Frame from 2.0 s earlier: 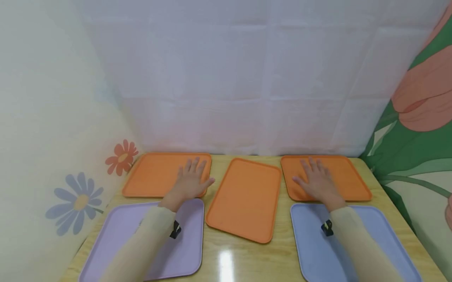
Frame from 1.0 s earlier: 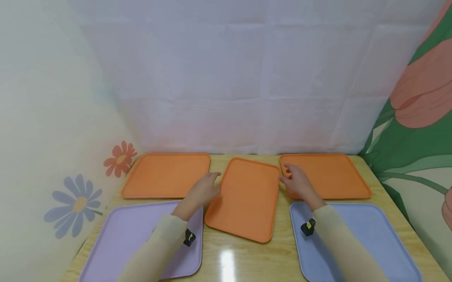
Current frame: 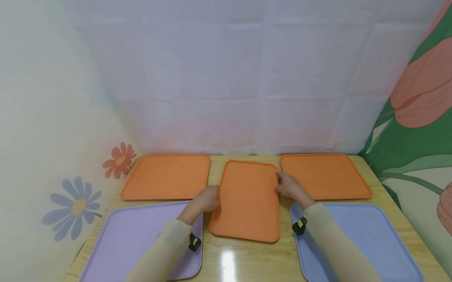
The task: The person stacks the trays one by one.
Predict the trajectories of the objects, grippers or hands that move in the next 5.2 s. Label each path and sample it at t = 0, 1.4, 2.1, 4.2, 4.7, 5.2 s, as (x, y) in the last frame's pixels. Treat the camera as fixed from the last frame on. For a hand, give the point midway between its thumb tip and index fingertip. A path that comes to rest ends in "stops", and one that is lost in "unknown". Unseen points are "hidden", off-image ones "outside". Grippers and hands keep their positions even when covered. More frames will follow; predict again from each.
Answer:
light blue tray: (352, 244) (352, 244) (352, 244) hidden (347, 230) (317, 207)
right hand: (261, 180) (279, 177) (325, 190) unknown

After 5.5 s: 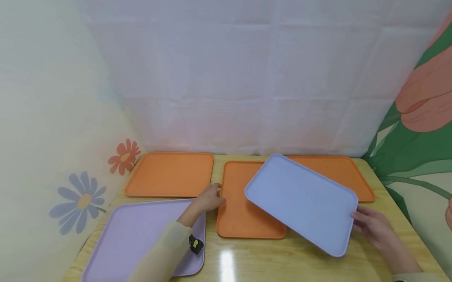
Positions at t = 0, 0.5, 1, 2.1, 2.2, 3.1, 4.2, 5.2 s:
light blue tray: (303, 201) (285, 195) (275, 192) (261, 190) (262, 194) (256, 195) (253, 192) (252, 195)
left hand: (210, 191) (220, 187) (222, 190) (209, 178) (210, 179) (211, 176) (211, 174) (211, 179)
right hand: (329, 206) (311, 207) (297, 207) (286, 194) (285, 192) (273, 197) (269, 193) (266, 197)

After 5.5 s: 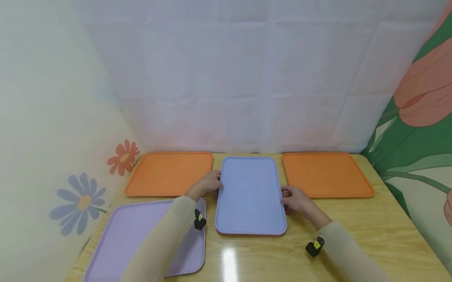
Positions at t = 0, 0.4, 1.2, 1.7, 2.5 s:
right hand: (265, 195) (267, 194) (267, 193) (279, 187) (314, 176)

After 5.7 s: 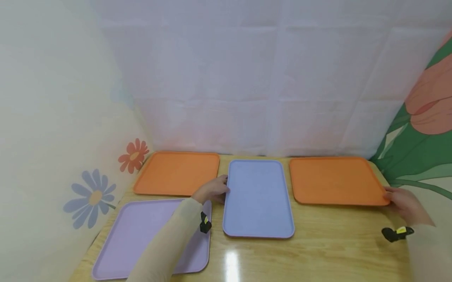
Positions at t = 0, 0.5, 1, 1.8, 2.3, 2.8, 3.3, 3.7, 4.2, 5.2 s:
orange tray: hidden hidden (311, 185) (286, 196) (281, 204) (281, 207) (283, 194) (279, 190) (272, 191) (262, 191)
left hand: (216, 184) (216, 184) (216, 182) (223, 173) (227, 184) (228, 192) (231, 188) (227, 188) (223, 192) (215, 195)

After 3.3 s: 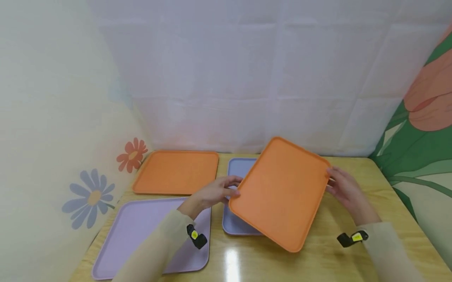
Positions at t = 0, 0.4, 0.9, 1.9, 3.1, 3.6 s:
orange tray: (282, 193) (278, 188) (271, 190) (260, 189) (257, 192) (257, 194)
left hand: (230, 186) (226, 186) (222, 191) (214, 194) (212, 199) (213, 200)
right hand: (310, 168) (303, 166) (291, 162) (273, 162) (267, 167) (267, 172)

